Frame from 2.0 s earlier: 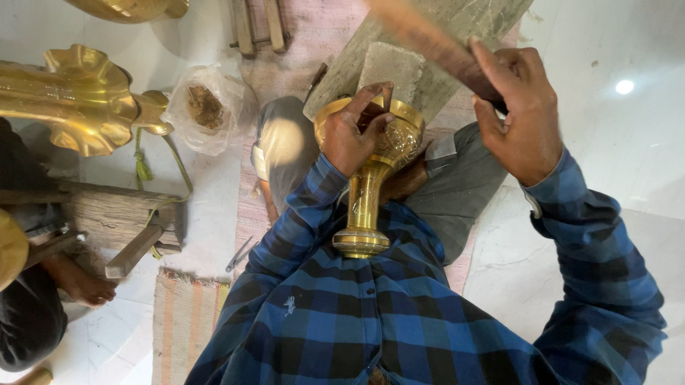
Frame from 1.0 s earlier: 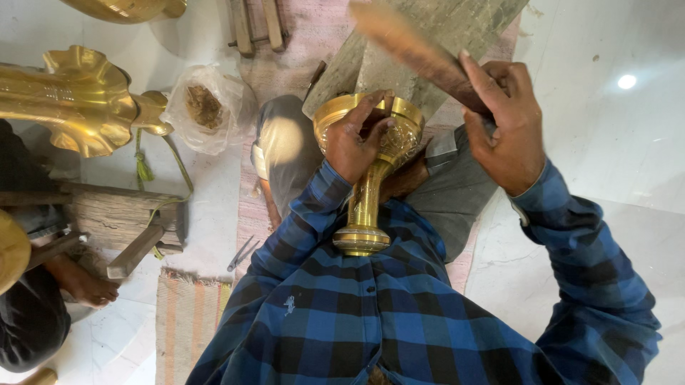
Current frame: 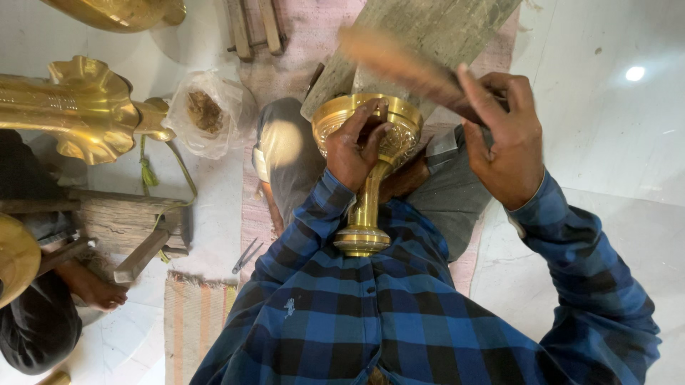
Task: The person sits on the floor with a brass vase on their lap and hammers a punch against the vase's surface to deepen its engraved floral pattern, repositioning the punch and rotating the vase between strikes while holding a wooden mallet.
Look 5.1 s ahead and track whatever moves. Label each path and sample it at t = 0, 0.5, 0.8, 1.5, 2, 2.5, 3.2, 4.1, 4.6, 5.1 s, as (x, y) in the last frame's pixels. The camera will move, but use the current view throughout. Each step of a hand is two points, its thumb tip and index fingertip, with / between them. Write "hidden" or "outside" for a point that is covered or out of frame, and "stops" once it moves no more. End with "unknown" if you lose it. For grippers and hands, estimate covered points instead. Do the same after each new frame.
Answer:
flat wooden mallet: (415, 73) (406, 98) (408, 92) (408, 109) (410, 116) (414, 120) (412, 121) (409, 137) (414, 137) (455, 139)
small metal punch: (382, 112) (380, 121) (380, 120) hidden hidden hidden hidden hidden hidden (323, 145)
left hand: (386, 127)/(377, 99) (386, 132)/(378, 112) (384, 133)/(376, 112) (384, 135)/(378, 117) (386, 139)/(380, 124) (379, 141)/(377, 123) (379, 141)/(376, 124) (378, 148)/(377, 137) (379, 151)/(378, 140) (331, 146)/(324, 139)
right hand: (479, 125)/(472, 73) (467, 122)/(445, 93) (466, 138)/(458, 95) (475, 126)/(441, 97) (482, 136)/(443, 110) (465, 145)/(453, 110) (482, 141)/(441, 117) (473, 166)/(454, 136) (459, 165)/(454, 128) (427, 173)/(437, 155)

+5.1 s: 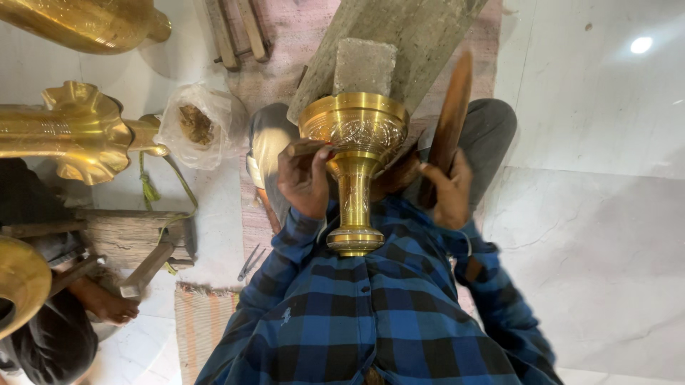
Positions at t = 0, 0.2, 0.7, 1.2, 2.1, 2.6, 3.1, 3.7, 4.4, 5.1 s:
flat wooden mallet: (447, 130) (424, 160) (397, 167) (423, 158) (428, 93) (359, 113) (343, 124) (363, 123) (368, 124) (374, 129)
small metal punch: (314, 148) (313, 176) (336, 187) (325, 185) (349, 130) hidden hidden hidden hidden hidden
left hand: (322, 148)/(314, 142) (325, 181)/(311, 170) (347, 193)/(333, 179) (335, 188)/(322, 176) (361, 134)/(341, 118) (362, 142)/(349, 128) (363, 142)/(351, 136) (359, 145)/(347, 132) (360, 147)/(349, 136) (361, 147)/(351, 138)
right hand: (423, 166)/(432, 148) (395, 208)/(400, 191) (386, 248)/(387, 204) (378, 243)/(397, 215) (459, 152)/(477, 109) (433, 106)/(395, 82) (415, 117)/(365, 107) (414, 125)/(373, 110) (413, 133)/(373, 112) (417, 135)/(385, 111)

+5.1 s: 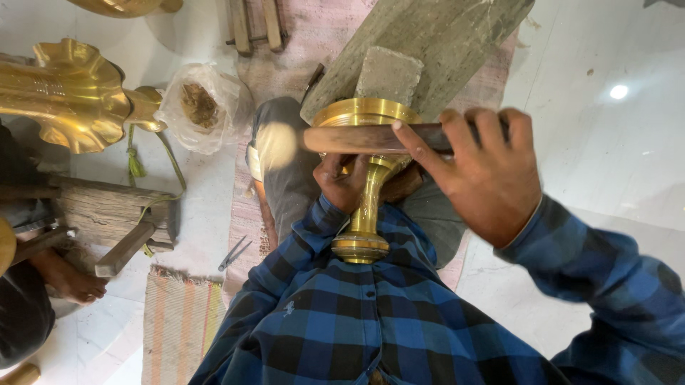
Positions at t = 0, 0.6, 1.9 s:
flat wooden mallet: (387, 139) (389, 148) (388, 158)
right hand: (428, 152)/(402, 124) (437, 156)/(402, 132) (469, 169)/(424, 148)

